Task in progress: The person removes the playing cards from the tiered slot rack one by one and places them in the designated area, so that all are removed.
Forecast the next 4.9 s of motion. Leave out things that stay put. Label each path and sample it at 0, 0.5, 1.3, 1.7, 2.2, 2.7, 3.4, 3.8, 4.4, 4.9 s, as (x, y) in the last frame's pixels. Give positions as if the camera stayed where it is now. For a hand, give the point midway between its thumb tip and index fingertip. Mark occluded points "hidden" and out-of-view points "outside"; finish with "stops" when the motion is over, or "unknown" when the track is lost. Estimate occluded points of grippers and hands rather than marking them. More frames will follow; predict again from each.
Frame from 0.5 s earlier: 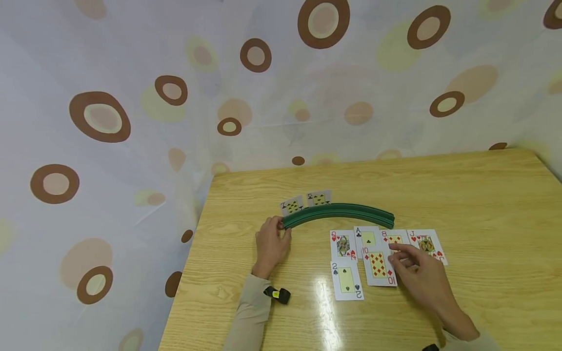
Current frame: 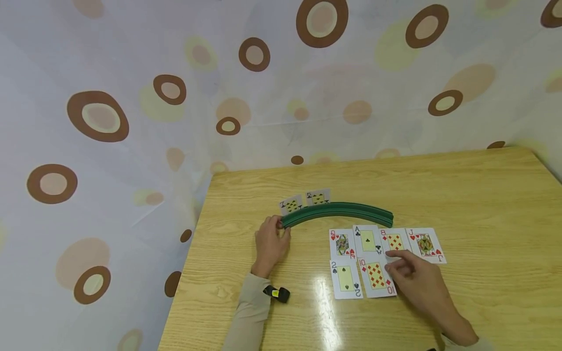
five of clubs playing card: (318, 199) (318, 199) (318, 199) (318, 199) (318, 199) (318, 199) (318, 199) (317, 198) (324, 195) (340, 194)
right hand: (389, 259) (388, 263) (388, 263) (381, 254) (361, 225) (346, 197) (331, 193) (331, 193) (340, 190) (356, 191)

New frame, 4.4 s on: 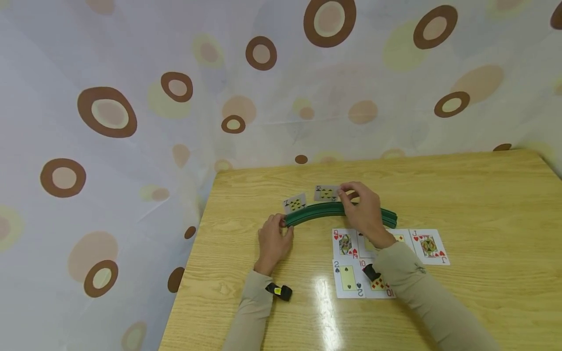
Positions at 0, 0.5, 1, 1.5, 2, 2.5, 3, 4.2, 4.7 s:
five of clubs playing card: (328, 194) (344, 194) (355, 207) (370, 219) (390, 233) (403, 257) (409, 278) (407, 283) (406, 285)
right hand: (343, 190) (360, 191) (370, 202) (386, 212) (405, 225) (418, 245) (424, 263) (421, 266) (414, 260)

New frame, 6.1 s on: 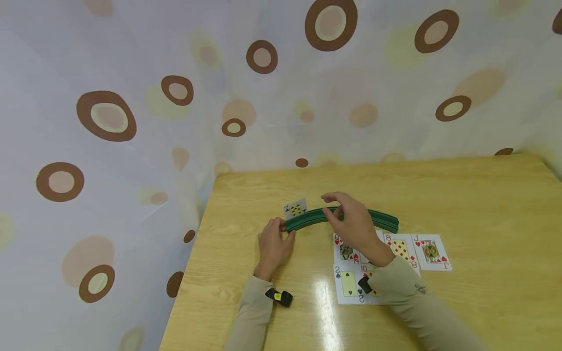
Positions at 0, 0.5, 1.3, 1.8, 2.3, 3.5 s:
seven of spades playing card: (296, 210) (296, 212) (319, 215) (361, 232) (397, 248) (443, 285)
right hand: (327, 203) (307, 202) (331, 206) (370, 216) (406, 228) (449, 259)

